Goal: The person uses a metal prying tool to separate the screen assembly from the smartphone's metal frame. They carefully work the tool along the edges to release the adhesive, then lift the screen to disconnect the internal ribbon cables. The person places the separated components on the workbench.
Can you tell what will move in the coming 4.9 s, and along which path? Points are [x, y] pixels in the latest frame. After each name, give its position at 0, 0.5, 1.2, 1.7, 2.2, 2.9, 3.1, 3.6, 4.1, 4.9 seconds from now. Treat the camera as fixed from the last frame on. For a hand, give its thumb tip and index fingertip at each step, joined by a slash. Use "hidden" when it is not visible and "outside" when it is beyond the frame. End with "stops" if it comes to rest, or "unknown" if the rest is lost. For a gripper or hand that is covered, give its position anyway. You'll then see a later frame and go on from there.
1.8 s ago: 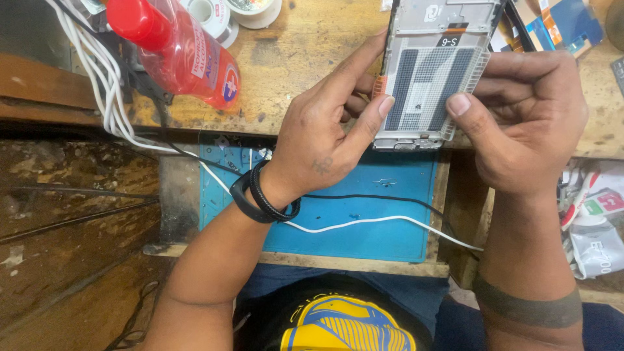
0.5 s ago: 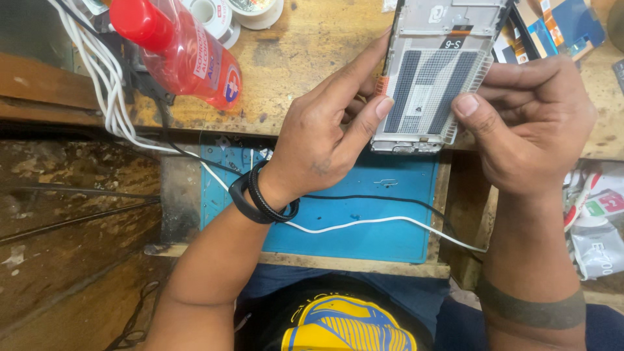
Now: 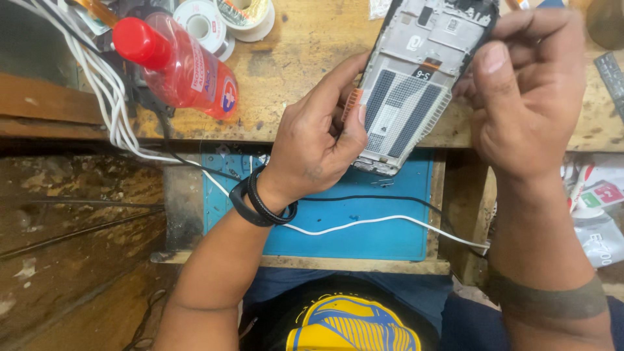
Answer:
smartphone with black screen and metal frame: [422, 78] [421, 84] [427, 90] [424, 88] [424, 89] [421, 91] [420, 90] [415, 82] [421, 84] [431, 111]
left hand: [364, 107]/[361, 57] [368, 113]/[365, 66] [368, 113]/[369, 62] [367, 113]/[371, 59] [366, 114]/[372, 57] [368, 114]/[370, 61] [366, 114]/[367, 66] [361, 109]/[355, 61] [373, 120]/[367, 66] [383, 130]/[389, 78]
right hand: [491, 46]/[505, 41] [487, 34]/[491, 30] [530, 34]/[505, 27] [506, 31]/[500, 21] [496, 44]/[499, 36] [490, 31]/[493, 26] [484, 28]/[497, 23] [483, 16]/[500, 12] [485, 16]/[492, 19] [490, 95]/[511, 48]

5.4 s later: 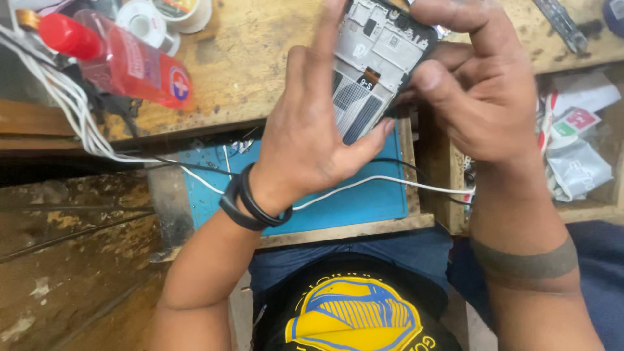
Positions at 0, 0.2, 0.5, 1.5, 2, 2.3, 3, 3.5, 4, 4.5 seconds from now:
smartphone with black screen and metal frame: [375, 68] [326, 81] [315, 86] [319, 128] [365, 127] [359, 105] [298, 74] [306, 66] stops
flat metal prying blade: hidden hidden hidden hidden hidden hidden [345, 2] [357, 5] [360, 5] [359, 12]
left hand: [379, 130]/[319, 12] [343, 108]/[312, 3] [337, 112]/[308, 20] [318, 127]/[316, 77] [376, 132]/[386, 92] [374, 86]/[382, 45] [296, 41]/outside [309, 36]/outside unknown
right hand: [434, 61]/[445, 11] [523, 74]/[539, 39] [562, 101]/[574, 88] [597, 150]/[605, 150] [515, 198]/[523, 188] [524, 172]/[522, 171] [357, 17]/outside [362, 19]/[373, 1] [367, 24]/[380, 8] [361, 25]/[377, 18]

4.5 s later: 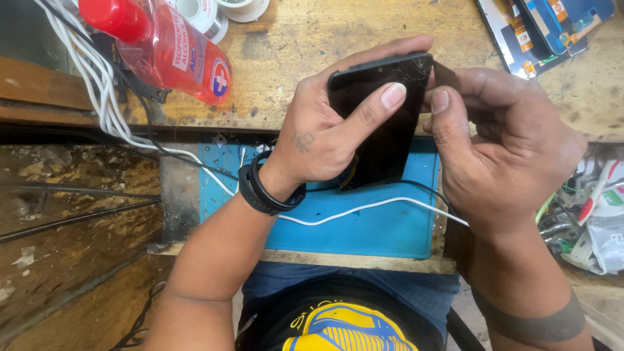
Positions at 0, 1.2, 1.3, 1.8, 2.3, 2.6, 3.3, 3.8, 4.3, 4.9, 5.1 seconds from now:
smartphone with black screen and metal frame: [381, 118] [378, 125] [378, 124] [376, 130] [370, 148] [362, 143] [361, 145] [360, 154] [357, 154] stops
flat metal prying blade: [448, 78] [443, 84] [444, 86] [443, 94] [438, 108] [428, 117] [410, 142] [416, 161] [412, 169] stops
left hand: [398, 92]/[411, 55] [394, 103]/[408, 62] [395, 106]/[410, 64] [396, 116]/[409, 68] [385, 136]/[391, 101] [387, 144]/[379, 100] [387, 157]/[318, 103] [389, 167]/[331, 134] [382, 170]/[324, 147] [374, 178]/[309, 148] [378, 176]/[306, 153]
right hand: [445, 91]/[465, 89] [445, 101]/[457, 92] [445, 102]/[458, 95] [450, 109]/[454, 102] [438, 112]/[451, 109] [431, 122]/[429, 118] [414, 155]/[422, 144] [406, 168]/[424, 162] [391, 166]/[417, 165] [391, 160]/[418, 158] [390, 163]/[416, 157]

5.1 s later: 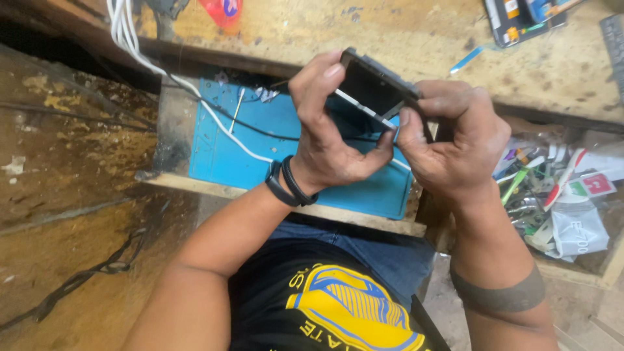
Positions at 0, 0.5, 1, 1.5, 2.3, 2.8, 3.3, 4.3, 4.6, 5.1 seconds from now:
smartphone with black screen and metal frame: [372, 96] [368, 98] [392, 103] [404, 104] [403, 104] [406, 99] [404, 105] [403, 107] [406, 102] [395, 95]
flat metal prying blade: [427, 115] [420, 119] [417, 119] [420, 119] [418, 122] [419, 117] [491, 50] [496, 58] stops
left hand: [388, 125]/[335, 76] [397, 124]/[324, 70] [404, 125]/[344, 68] [403, 126]/[355, 66] [404, 127]/[360, 65] [418, 133]/[371, 58] [411, 134]/[371, 73] [412, 135]/[368, 71] [417, 134]/[380, 63] [415, 138]/[379, 50]
right hand: [403, 111]/[431, 104] [421, 113]/[440, 101] [441, 128]/[470, 119] [446, 135]/[486, 129] [450, 139]/[490, 128] [449, 128]/[487, 120] [514, 59]/[522, 40] [457, 122]/[464, 101] [460, 131]/[474, 110] outside

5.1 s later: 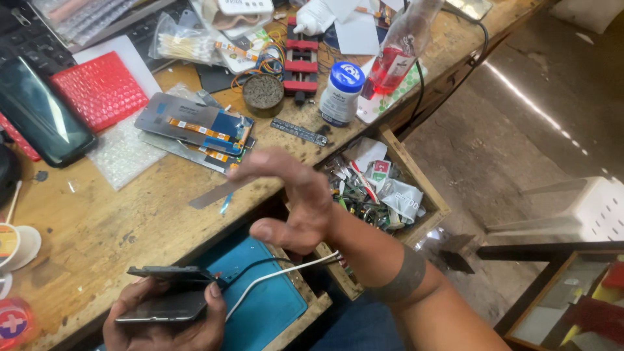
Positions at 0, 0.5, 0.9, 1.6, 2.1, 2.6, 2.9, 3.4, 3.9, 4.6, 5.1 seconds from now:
smartphone with black screen and metal frame: [168, 295] [171, 305] [167, 303] [177, 300] [182, 281] [178, 289] [173, 295] [153, 276] [160, 283] [143, 296] [146, 278]
flat metal prying blade: [218, 192] [218, 192] [218, 192] [218, 192] [218, 192] [218, 192] [218, 192] [218, 192] [218, 192] [218, 192] [195, 226]
left hand: [215, 290]/[124, 297] [216, 294]/[156, 283] [216, 301]/[148, 290] [214, 297]/[113, 322] [202, 319]/[97, 312] outside/[41, 345] outside [187, 327]/[90, 286] [97, 309]/[150, 256] [62, 323]/[129, 270] [78, 300]/[139, 251]
right hand: [253, 228]/[253, 158] [461, 238]/[539, 61] [399, 190]/[484, 70] [218, 287]/[173, 218] [225, 304]/[168, 238] [215, 318]/[159, 246] [216, 321]/[161, 244] [184, 329]/[159, 239] [185, 273]/[166, 237] [227, 223]/[208, 199] [259, 191]/[260, 192]

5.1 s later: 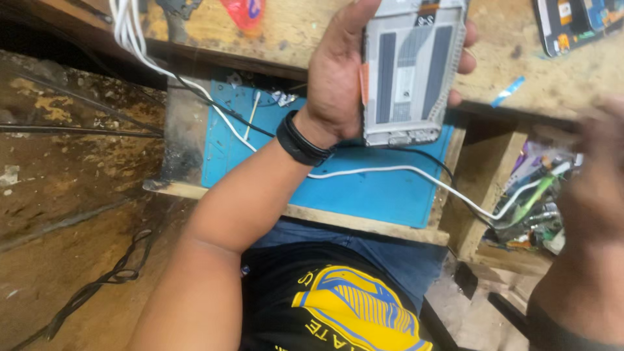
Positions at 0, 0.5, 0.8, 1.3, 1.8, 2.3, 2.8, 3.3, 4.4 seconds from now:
smartphone with black screen and metal frame: [413, 59] [411, 62] [404, 59] [400, 61] [402, 64] [397, 66] [400, 66] [404, 64] [396, 69]
flat metal prying blade: [457, 59] [430, 73] [405, 59] [395, 55] [391, 75] [382, 115] [391, 136] [438, 52] [411, 76]
left hand: outside/[442, 21] [350, 3]/[438, 25] [347, 7]/[432, 30] [344, 12]/[427, 29] [345, 15]/[429, 29] [342, 19]/[425, 29] [345, 20]/[429, 30] [358, 17]/[415, 39] [346, 23]/[421, 43]
right hand: [583, 123]/[568, 121] [432, 111]/[463, 73] [416, 101]/[430, 66] [413, 102]/[414, 62] [409, 114]/[406, 81] [390, 132]/[391, 108] [405, 164]/[407, 143] [446, 98]/[460, 57] [413, 108]/[427, 81]

